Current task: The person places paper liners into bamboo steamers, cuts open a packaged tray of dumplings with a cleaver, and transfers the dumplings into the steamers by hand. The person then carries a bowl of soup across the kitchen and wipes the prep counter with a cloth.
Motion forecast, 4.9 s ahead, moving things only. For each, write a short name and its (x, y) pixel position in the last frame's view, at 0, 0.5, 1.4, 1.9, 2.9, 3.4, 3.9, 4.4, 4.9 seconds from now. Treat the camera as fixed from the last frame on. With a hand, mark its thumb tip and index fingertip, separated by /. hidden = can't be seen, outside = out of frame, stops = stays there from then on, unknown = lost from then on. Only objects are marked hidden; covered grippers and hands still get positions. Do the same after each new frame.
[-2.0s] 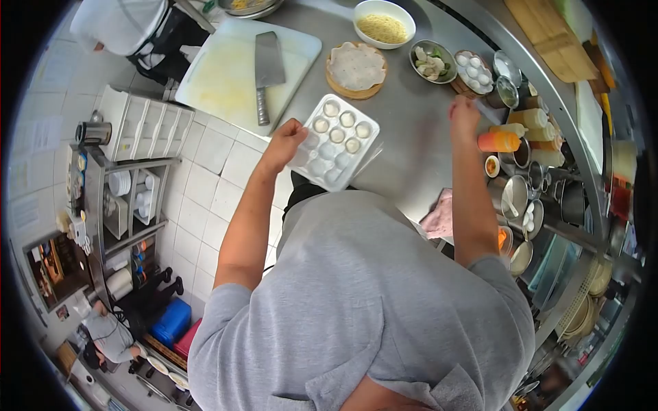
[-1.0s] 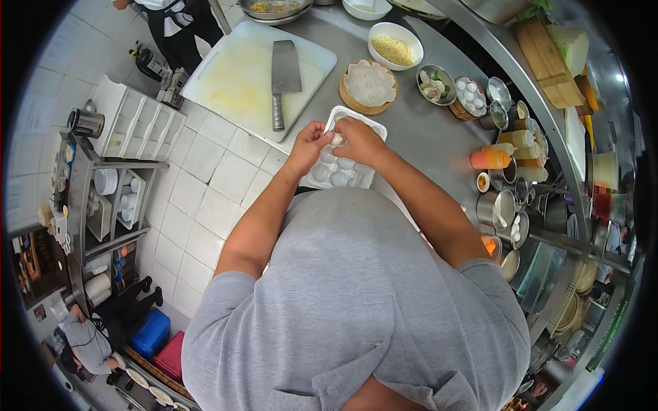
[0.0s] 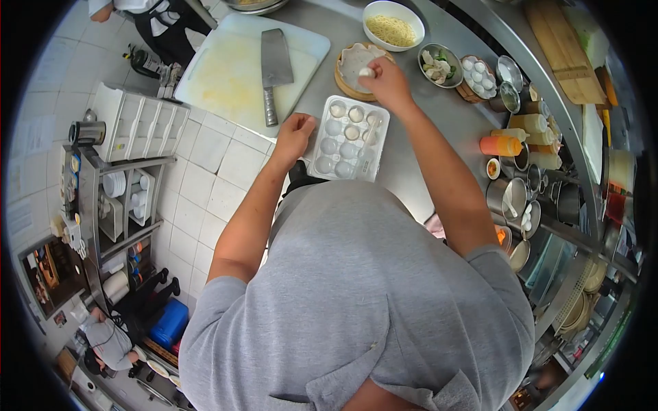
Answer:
white dumpling: (337, 109) (337, 109) (337, 109) (337, 109) (333, 118) (334, 117) (339, 116) (370, 75) (363, 84)
left hand: (314, 118)/(314, 121) (320, 126)/(317, 135) (320, 112)/(329, 124) (319, 120)/(325, 125) (328, 104)/(328, 115) (326, 100)/(329, 112) (325, 99)/(323, 112) (316, 112)/(314, 111) (335, 108)/(337, 101)
right hand: (358, 80)/(368, 70) (356, 118)/(352, 112) (374, 133)/(384, 132) (364, 157)/(378, 139) (338, 129)/(336, 109) (337, 129)/(332, 109) (340, 123)/(345, 111) (363, 77)/(369, 68) (367, 127)/(367, 121)

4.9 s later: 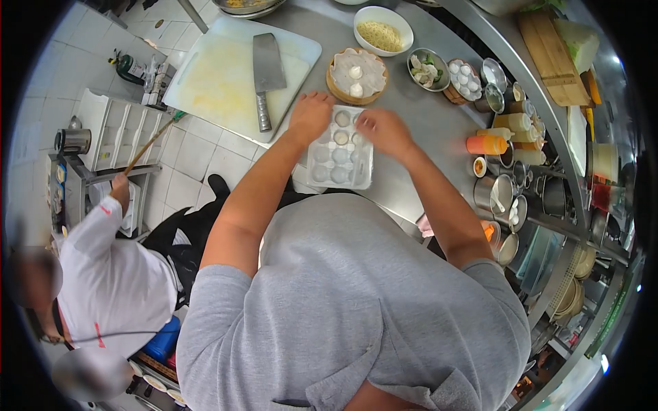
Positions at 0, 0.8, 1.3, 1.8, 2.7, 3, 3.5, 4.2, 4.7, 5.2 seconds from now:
white bowl of soup: outside outside outside outside outside outside (293, 18) (182, 143) (111, 206) (74, 231)
pink cloth: (425, 225) (431, 200) (422, 169) (422, 169) (422, 169) (422, 169) (422, 169) hidden hidden hidden
left hand: (329, 113)/(330, 105) (285, 116)/(283, 115) (290, 66)/(290, 62) outside outside outside (262, 33)/(251, 26) (168, 189)/(156, 163) (107, 245)/(101, 223) (78, 254)/(76, 247)
right hand: (361, 131)/(361, 125) (436, 196)/(442, 193) (429, 91)/(432, 87) outside outside outside outside (185, 86)/(192, 94) (105, 160)/(118, 161) (82, 153)/(97, 154)

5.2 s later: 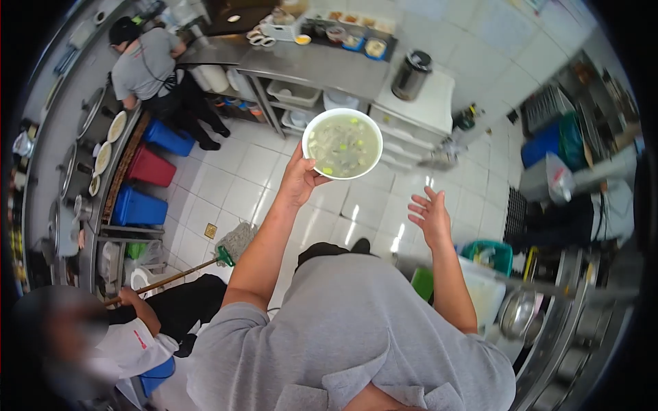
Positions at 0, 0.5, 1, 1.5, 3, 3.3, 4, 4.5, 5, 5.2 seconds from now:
white plastic dumpling tray: hidden hidden hidden hidden (403, 409) (398, 395) (403, 397) (402, 407) stops
white bowl of soup: (342, 144) (291, 76) (283, 61) (289, 55) hidden hidden hidden hidden hidden hidden
left hand: (315, 161)/(314, 133) (278, 88)/(273, 79) (274, 69)/(268, 67) (281, 66)/(276, 62) outside (420, 403)/(421, 402) (423, 404)/(421, 400) (423, 408)/(418, 405) (421, 406)/(418, 400) (419, 403)/(418, 399)
right hand: (442, 190)/(425, 189) (438, 184)/(428, 191) (450, 233)/(440, 240) (424, 277)/(415, 289) outside outside outside outside (407, 409)/(414, 410) (406, 408)/(414, 409)

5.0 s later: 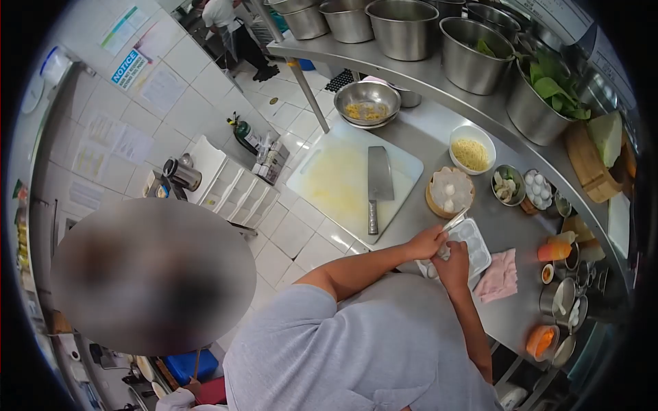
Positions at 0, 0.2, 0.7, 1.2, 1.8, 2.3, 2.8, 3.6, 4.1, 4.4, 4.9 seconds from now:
white plastic dumpling tray: (462, 252) (462, 251) (463, 252) (456, 252) (452, 252) (455, 257) (455, 259) (443, 253) stops
white dumpling: (449, 248) (448, 248) (443, 249) (442, 251) (461, 199) stops
white dumpling: (451, 260) (451, 260) (451, 260) (451, 260) (451, 260) (444, 266) (443, 269) (461, 244) (465, 180) stops
left hand: (447, 234)/(441, 235) (444, 236)/(442, 235) (448, 233)/(446, 239) (441, 238)/(436, 241) (439, 243)/(439, 238) (446, 254)/(453, 251) (449, 257)/(452, 254) (442, 244)/(441, 240) stops
right hand: (435, 256)/(447, 245) (434, 257)/(444, 245) (438, 257)/(449, 247) (441, 255)/(450, 245) (467, 203)/(468, 194) (442, 277)/(453, 265) (440, 278)/(450, 268) (459, 247)/(464, 232) (461, 186)/(462, 175) stops

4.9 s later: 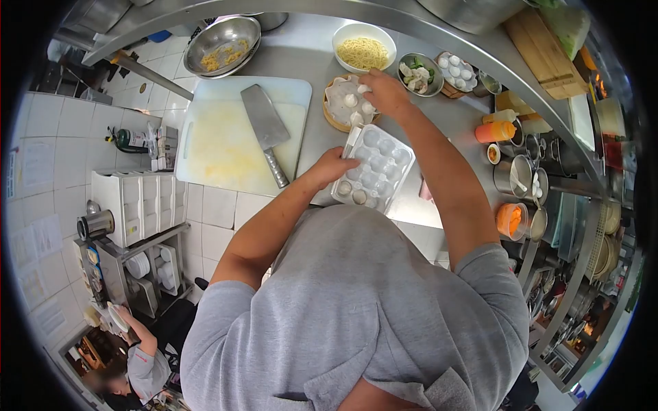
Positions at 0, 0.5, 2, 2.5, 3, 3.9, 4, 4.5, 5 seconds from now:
white plastic dumpling tray: (373, 170) (373, 168) (386, 165) (388, 171) (383, 178) (380, 180) (377, 178) (386, 170) (388, 170)
white dumpling: (344, 188) (344, 188) (352, 183) (358, 189) (368, 99) (336, 89) stops
left hand: (360, 162)/(360, 155) (358, 161)/(357, 155) (357, 171)/(361, 177) (362, 177)/(363, 182) (362, 182)/(352, 168) (358, 174)/(351, 162) (357, 173)/(351, 163) (369, 180)/(362, 178) (372, 185)/(367, 185)
right hand: (368, 95)/(361, 83) (363, 95)/(353, 84) (353, 208)/(361, 188) (362, 203)/(370, 188) (359, 110)/(364, 97) (342, 97)/(346, 85) (360, 108)/(366, 98) (364, 214)/(374, 193) (363, 219)/(371, 200)

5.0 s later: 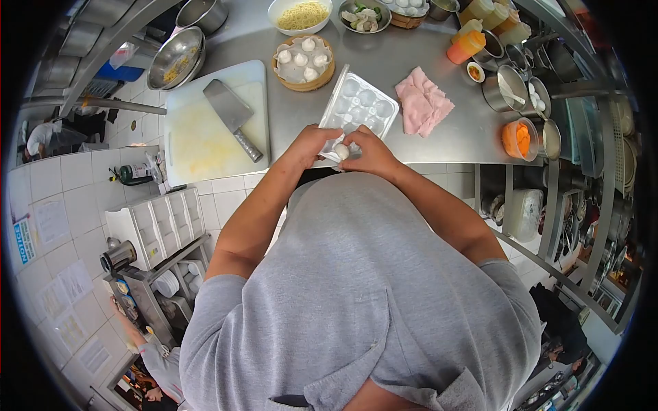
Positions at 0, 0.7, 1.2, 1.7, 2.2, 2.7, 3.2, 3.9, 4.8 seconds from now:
paper-lined bamboo steamer: (303, 63) (303, 63) (303, 63) (303, 63) (303, 63) (303, 62) (293, 32) outside outside
white dumpling: (341, 151) (345, 152) (341, 84) (278, 64) (270, 71) (284, 51) (284, 51) hidden hidden
left hand: (341, 130)/(340, 134) (332, 120)/(323, 121) (333, 126)/(320, 125) (278, 137)/(273, 137) (270, 103)/(274, 107) (277, 61)/(279, 66) (266, 28)/(265, 37) outside (368, 1)/(367, 1)
right hand: (342, 168)/(346, 146) (341, 163)/(340, 143) (336, 95)/(335, 79) (286, 70)/(279, 61) (287, 72)/(276, 64) (420, 100)/(417, 85) (420, 111)/(427, 96) (420, 110)/(428, 97) (422, 107)/(430, 91)

